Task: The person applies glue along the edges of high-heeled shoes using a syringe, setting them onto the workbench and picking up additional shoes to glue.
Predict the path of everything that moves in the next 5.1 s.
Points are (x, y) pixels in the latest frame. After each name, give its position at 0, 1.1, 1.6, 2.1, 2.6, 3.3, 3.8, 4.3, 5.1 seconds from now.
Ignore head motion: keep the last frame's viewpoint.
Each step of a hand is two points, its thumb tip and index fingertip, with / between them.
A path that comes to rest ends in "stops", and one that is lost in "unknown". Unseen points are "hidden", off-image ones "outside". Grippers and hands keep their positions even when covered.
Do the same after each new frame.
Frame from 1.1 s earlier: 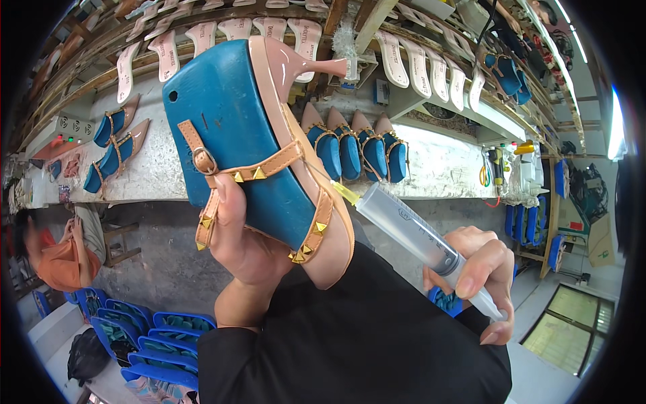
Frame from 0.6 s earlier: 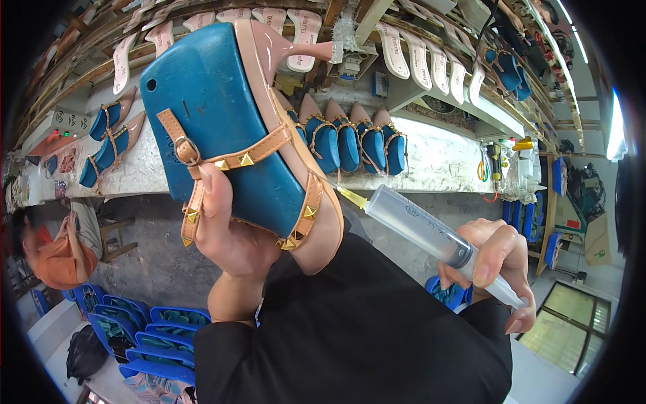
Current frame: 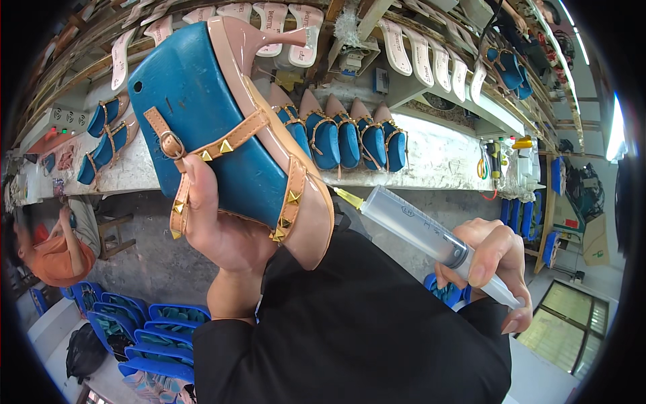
pink studded high-heeled shoe on blue last: (234, 139) (229, 148) (231, 147) (221, 139) (214, 134) (319, 139) (377, 131) (359, 129) (343, 128)
clear glue syringe with yellow needle: (429, 237) (417, 238) (414, 240) (409, 244) (408, 244) (449, 128) (465, 104) (494, 149) (449, 174)
left hand: (173, 167)/(212, 118) (158, 164)/(183, 119) (169, 143)/(188, 108) (163, 131)/(179, 104) (158, 129)/(174, 105) (284, 127)/(314, 116) (364, 164)/(371, 102) (381, 183)/(344, 64) (369, 193)/(321, 64)
right hand: (508, 331)/(474, 277) (494, 331)/(462, 281) (489, 330)/(455, 281) (486, 328)/(448, 280) (485, 323)/(447, 278) (337, 189)/(439, 127) (394, 125)/(469, 87) (472, 309)/(511, 205) (466, 309)/(469, 233)

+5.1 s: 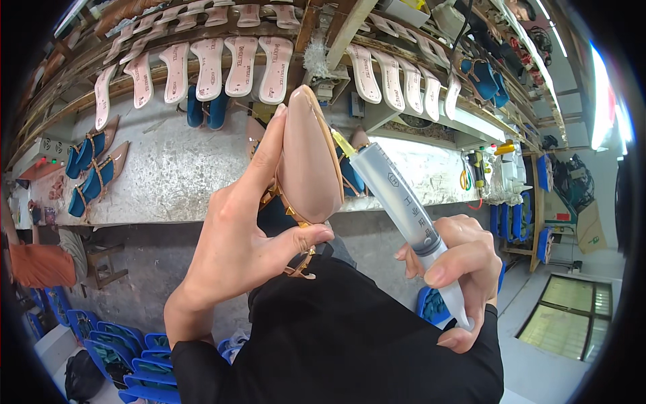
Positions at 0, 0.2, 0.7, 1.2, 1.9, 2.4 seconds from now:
pink studded high-heeled shoe on blue last: (303, 177) (300, 177) (298, 184) (298, 187) (292, 184) (287, 190)
clear glue syringe with yellow needle: (407, 214) (408, 215) (412, 223) (414, 231) (416, 239) (410, 242)
left hand: (333, 235)/(279, 114) (326, 231)/(275, 116) (334, 237)/(272, 119) (334, 235)/(278, 123) (334, 231)/(273, 122) (315, 218)/(267, 122)
right hand: (431, 338)/(425, 273) (442, 344)/(436, 275) (457, 349)/(453, 272) (475, 342)/(454, 276) (469, 347)/(461, 282) (467, 343)/(456, 280)

